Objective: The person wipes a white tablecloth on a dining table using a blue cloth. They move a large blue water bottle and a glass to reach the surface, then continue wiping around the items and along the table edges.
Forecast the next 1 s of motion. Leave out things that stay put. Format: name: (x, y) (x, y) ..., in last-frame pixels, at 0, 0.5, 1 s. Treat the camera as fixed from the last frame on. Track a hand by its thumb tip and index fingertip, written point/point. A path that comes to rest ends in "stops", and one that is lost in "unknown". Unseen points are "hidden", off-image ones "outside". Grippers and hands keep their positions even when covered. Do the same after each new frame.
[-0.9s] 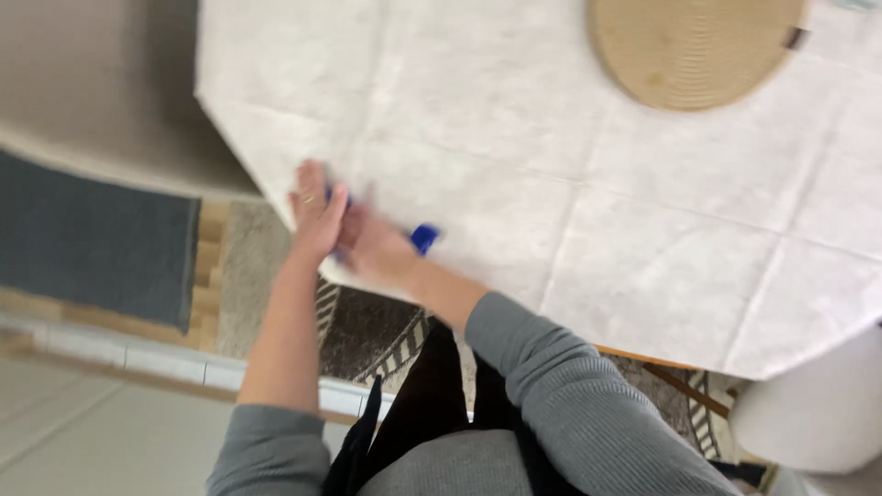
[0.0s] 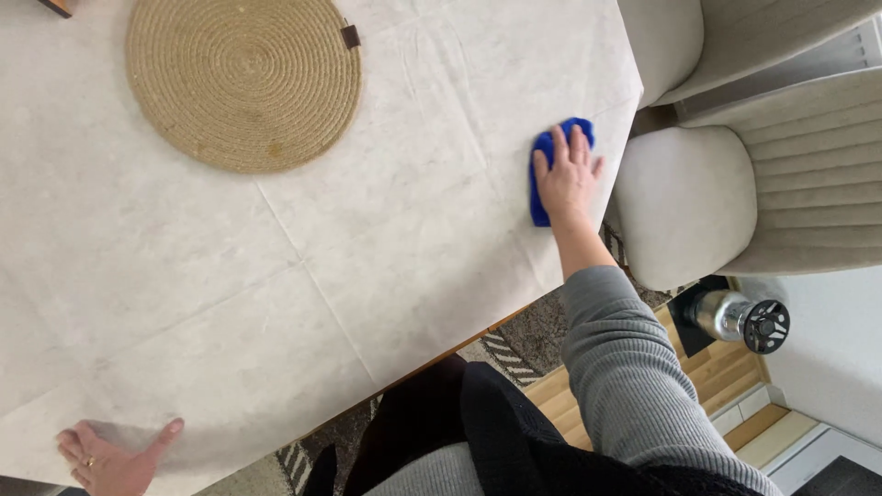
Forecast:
blue cleaning cloth: (560, 168) (525, 219) (366, 333)
left hand: (176, 422)/(74, 427) (181, 423)/(65, 433) (250, 459)/(190, 457)
right hand: (535, 152)/(554, 128) (502, 200)/(527, 180) (334, 345)/(334, 311)

